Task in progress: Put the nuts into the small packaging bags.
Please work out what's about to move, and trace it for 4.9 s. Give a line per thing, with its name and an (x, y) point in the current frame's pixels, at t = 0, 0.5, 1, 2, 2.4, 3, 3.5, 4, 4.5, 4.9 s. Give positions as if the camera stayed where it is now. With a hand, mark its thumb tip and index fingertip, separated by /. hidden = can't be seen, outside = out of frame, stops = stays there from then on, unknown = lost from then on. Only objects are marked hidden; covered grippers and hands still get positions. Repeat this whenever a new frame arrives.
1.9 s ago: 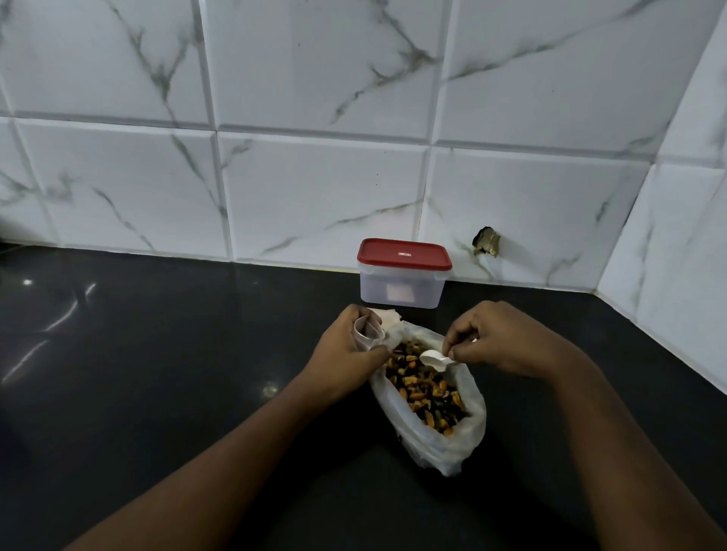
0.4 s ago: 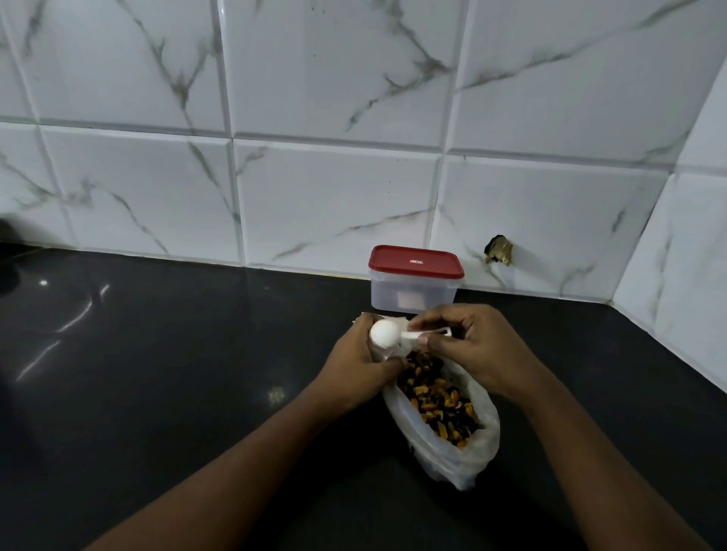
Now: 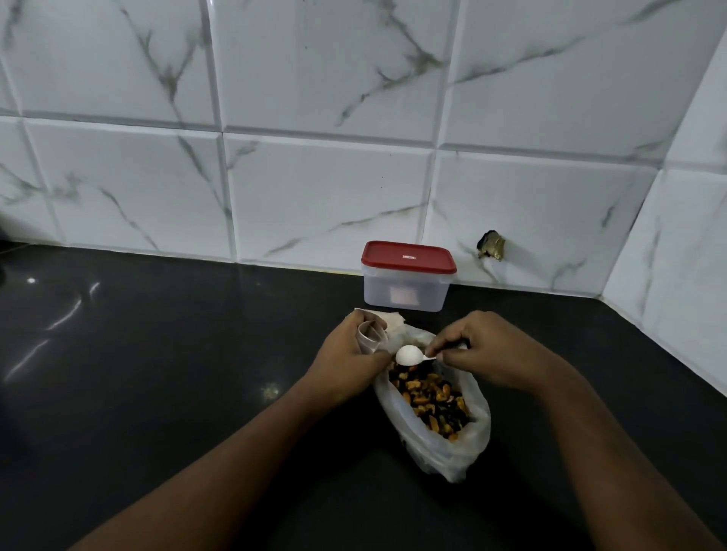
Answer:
small white plastic scoop: (420, 357) (438, 353) (427, 357) (387, 340) (405, 355) (430, 353) (438, 359) (436, 362) (446, 352) (453, 362)
right hand: (441, 356)/(423, 355) (449, 350)/(437, 353) (440, 346)/(431, 352) (406, 345)/(395, 338) (422, 350)/(404, 349) (441, 345)/(426, 351) (455, 349)/(448, 355) (442, 347)/(437, 356) (457, 345)/(447, 346) (452, 353)/(451, 360)

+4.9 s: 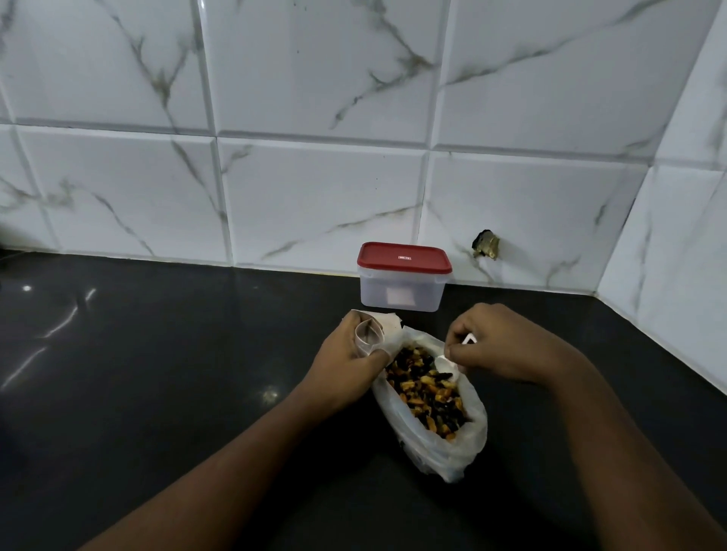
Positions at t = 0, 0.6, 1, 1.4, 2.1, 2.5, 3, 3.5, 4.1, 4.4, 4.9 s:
small white plastic scoop: (449, 361) (439, 357) (427, 359) (423, 356) (386, 340) (407, 317) (430, 361) (421, 355) (424, 357) (420, 357) (427, 338)
right hand: (448, 352)/(447, 359) (455, 348)/(450, 353) (434, 349)/(427, 353) (434, 348)/(431, 354) (403, 343)/(394, 336) (422, 320)/(412, 315) (438, 356)/(430, 357) (429, 354)/(419, 356) (430, 352)/(426, 361) (429, 348)/(426, 358) (442, 334)/(436, 337)

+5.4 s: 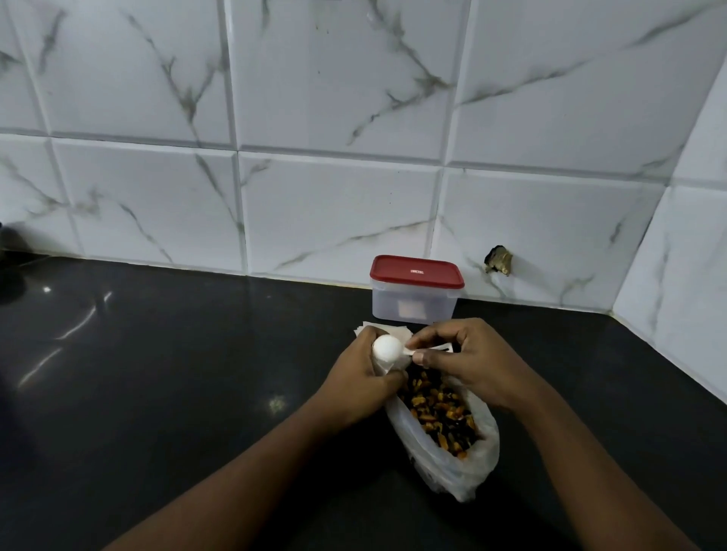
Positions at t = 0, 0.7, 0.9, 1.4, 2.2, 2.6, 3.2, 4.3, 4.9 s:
small white plastic scoop: (399, 351) (426, 375) (432, 368) (415, 340) (453, 378) (448, 382) (445, 361) (446, 376) (443, 364)
right hand: (415, 354)/(406, 344) (433, 367)/(431, 378) (447, 358)/(440, 367) (435, 338)/(425, 338) (465, 372)/(453, 374) (452, 370)/(449, 382) (460, 356)/(449, 361) (450, 365)/(445, 378) (457, 359)/(451, 365)

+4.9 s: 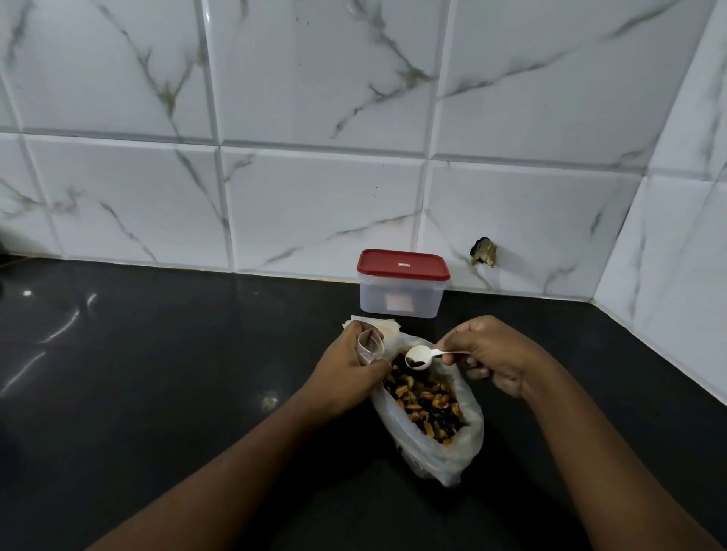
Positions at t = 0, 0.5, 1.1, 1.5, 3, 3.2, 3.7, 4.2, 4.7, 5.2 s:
small white plastic scoop: (429, 354) (384, 351) (422, 366) (425, 371) (439, 371) (425, 367) (416, 334) (424, 338) (425, 359) (424, 352)
right hand: (443, 349)/(437, 355) (400, 353)/(389, 345) (430, 363)/(422, 367) (432, 362)/(426, 368) (443, 360)/(439, 370) (431, 356)/(426, 365) (432, 332)/(422, 333) (431, 337)/(423, 337) (433, 360)/(422, 358) (433, 355)/(421, 351)

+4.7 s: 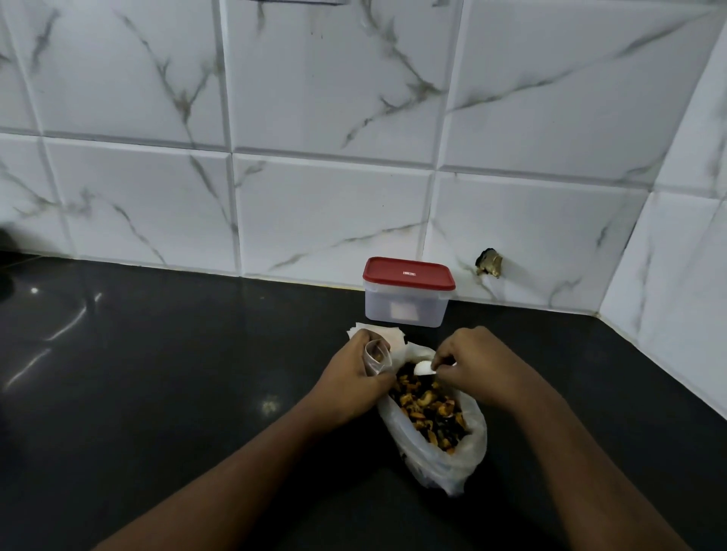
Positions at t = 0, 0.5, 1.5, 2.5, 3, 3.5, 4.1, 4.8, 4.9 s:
small white plastic scoop: (429, 368) (429, 362) (436, 362) (435, 367) (445, 389) (440, 375) (441, 368) (398, 333) (418, 339)
small clear packaging bag: (377, 359) (377, 359) (377, 358) (368, 351) (364, 351) (366, 351) (369, 353) stops
left hand: (390, 373)/(390, 349) (392, 373)/(393, 350) (392, 372)/(393, 349) (394, 363)/(383, 346) (388, 368)/(382, 345) (389, 356)/(384, 344) (394, 364)/(388, 344) stops
right hand: (437, 369)/(427, 367) (438, 365)/(426, 361) (452, 359)/(443, 361) (445, 366)/(436, 367) (457, 387)/(443, 384) (448, 371)/(438, 372) (454, 358)/(445, 363) (413, 337)/(402, 331) (427, 339)/(417, 339)

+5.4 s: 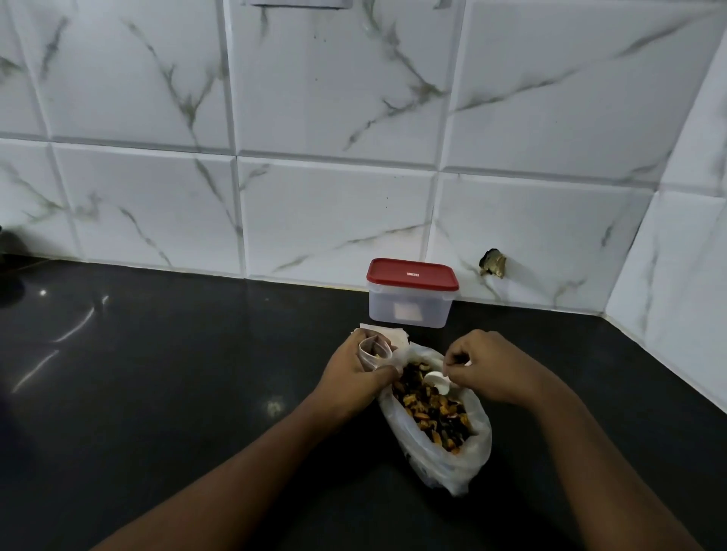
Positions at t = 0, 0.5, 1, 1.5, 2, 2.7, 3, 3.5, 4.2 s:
small white plastic scoop: (444, 381) (438, 370) (439, 382) (440, 367) (404, 346) (447, 379) (453, 379) (464, 378) (464, 378)
small clear packaging bag: (374, 354) (375, 356) (375, 354) (375, 356) (380, 358) (371, 357) (375, 369) (343, 380) (343, 389)
left hand: (398, 367)/(392, 345) (399, 367)/(393, 346) (397, 368)/(393, 347) (397, 368)/(393, 346) (399, 372)/(396, 348) (361, 309)/(388, 345) (354, 305)/(383, 341) (268, 279)/(314, 300) (285, 301)/(336, 333)
right hand: (446, 369)/(441, 376) (452, 364)/(445, 368) (445, 369)/(439, 376) (455, 357)/(445, 363) (421, 346)/(413, 341) (457, 364)/(448, 372) (384, 349)/(383, 347) (358, 366)/(358, 370) (359, 375)/(354, 377)

